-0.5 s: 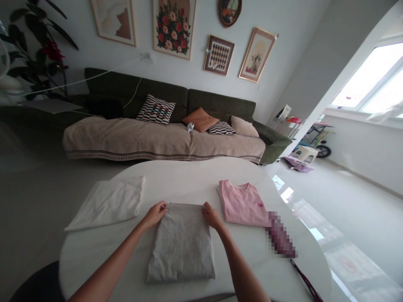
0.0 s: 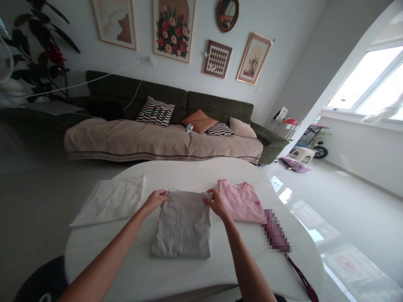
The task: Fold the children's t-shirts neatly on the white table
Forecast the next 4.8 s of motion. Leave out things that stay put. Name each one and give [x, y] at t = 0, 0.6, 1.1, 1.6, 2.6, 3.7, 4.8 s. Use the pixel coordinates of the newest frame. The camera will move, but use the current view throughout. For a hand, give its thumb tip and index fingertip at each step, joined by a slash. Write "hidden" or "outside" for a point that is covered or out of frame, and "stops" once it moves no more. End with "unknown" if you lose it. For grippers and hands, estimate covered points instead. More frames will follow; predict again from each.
light grey t-shirt with blue lettering: [183, 223] [187, 228] [190, 232] [183, 228] [200, 225] [241, 197] [240, 201]
white t-shirt with rainbow print: [113, 200] [113, 200] [113, 200] [113, 200] [113, 200] [113, 200] [177, 238]
left hand: [169, 197]/[169, 196] [177, 227]/[181, 224] [172, 233]/[174, 228] [188, 260]/[195, 245] [186, 215]/[182, 208] [186, 196]/[185, 188] [176, 247]/[181, 242]
right hand: [207, 200]/[207, 194] [201, 248]/[195, 241] [193, 241]/[189, 234] [189, 232]/[187, 220] [218, 217]/[216, 214] [234, 204]/[237, 198] [202, 246]/[198, 250]

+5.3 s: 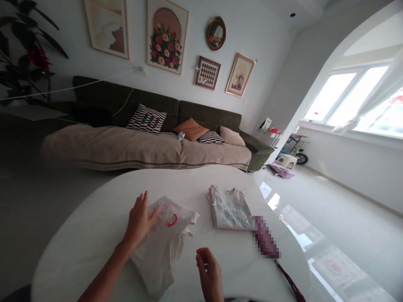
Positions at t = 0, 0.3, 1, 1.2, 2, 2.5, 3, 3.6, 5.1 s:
white t-shirt with rainbow print: [161, 241] [158, 237] [185, 199] [187, 197] [203, 226] [203, 214] [194, 212] [192, 213] [183, 171]
left hand: [157, 210]/[149, 195] [162, 253]/[163, 259] [167, 157]/[170, 155] [170, 157]/[172, 156] [206, 175]/[213, 171] [207, 169]/[208, 165] [198, 161]/[196, 159] [204, 169]/[203, 159] [146, 107]/[147, 107]
right hand: [198, 254]/[196, 256] [185, 268]/[183, 266] [167, 241]/[184, 206] [179, 210]/[180, 202] [216, 158]/[214, 153] [225, 152]/[219, 150] [217, 153]/[216, 154] [206, 160]/[219, 166] [239, 132]/[235, 129]

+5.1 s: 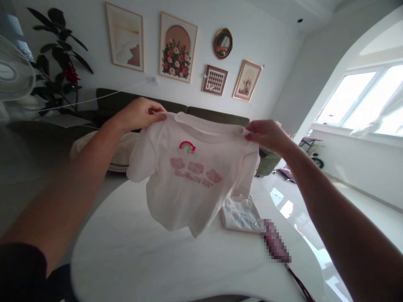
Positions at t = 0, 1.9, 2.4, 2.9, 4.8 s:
white t-shirt with rainbow print: [194, 172] [188, 182] [191, 172] [190, 164] [170, 221]
left hand: [167, 118]/[166, 117] [201, 147]/[207, 145] unknown
right hand: [245, 137]/[241, 135] [199, 150]/[204, 158] [247, 134]/[242, 134] [250, 126]/[245, 125] [202, 272]/[198, 261]

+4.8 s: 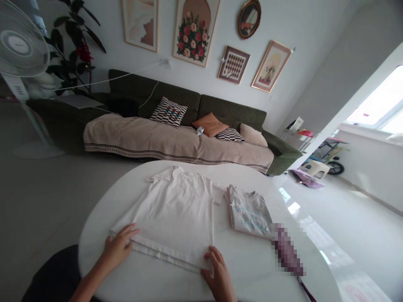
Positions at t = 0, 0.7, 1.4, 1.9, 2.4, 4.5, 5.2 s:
white t-shirt with rainbow print: [176, 214] [177, 213] [180, 208] [179, 204] [182, 189] [179, 230] [183, 214]
left hand: [125, 238]/[133, 229] [114, 229]/[117, 228] [124, 232]/[126, 229] [124, 217]/[127, 212] [131, 190]/[132, 185] [144, 246]/[150, 233] [178, 217]/[176, 202]
right hand: [207, 273]/[203, 260] [216, 260]/[211, 262] [227, 235]/[224, 231] [230, 221]/[227, 216] [239, 189]/[239, 186] [220, 253]/[215, 253] [216, 191]/[216, 191]

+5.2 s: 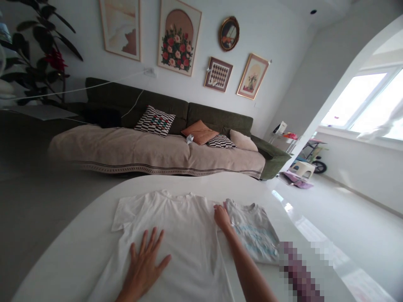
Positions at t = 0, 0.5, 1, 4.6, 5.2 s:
white t-shirt with rainbow print: [173, 247] [169, 243] [171, 244] [183, 262] [187, 262]
right hand: [213, 210]/[212, 209] [211, 198]/[213, 197] [215, 198]/[215, 198] [165, 216]/[171, 204] [219, 222]/[222, 222]

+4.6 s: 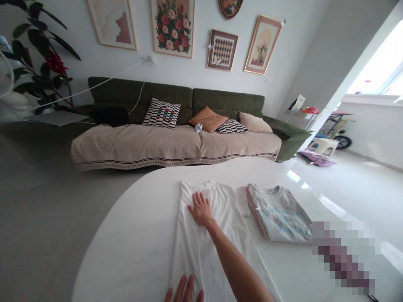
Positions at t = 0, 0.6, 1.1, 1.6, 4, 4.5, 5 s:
white t-shirt with rainbow print: [214, 243] [216, 243] [206, 240] [204, 249] stops
right hand: [190, 203]/[193, 192] [244, 206]/[247, 205] [217, 193]/[216, 185] [248, 267]/[247, 250] unknown

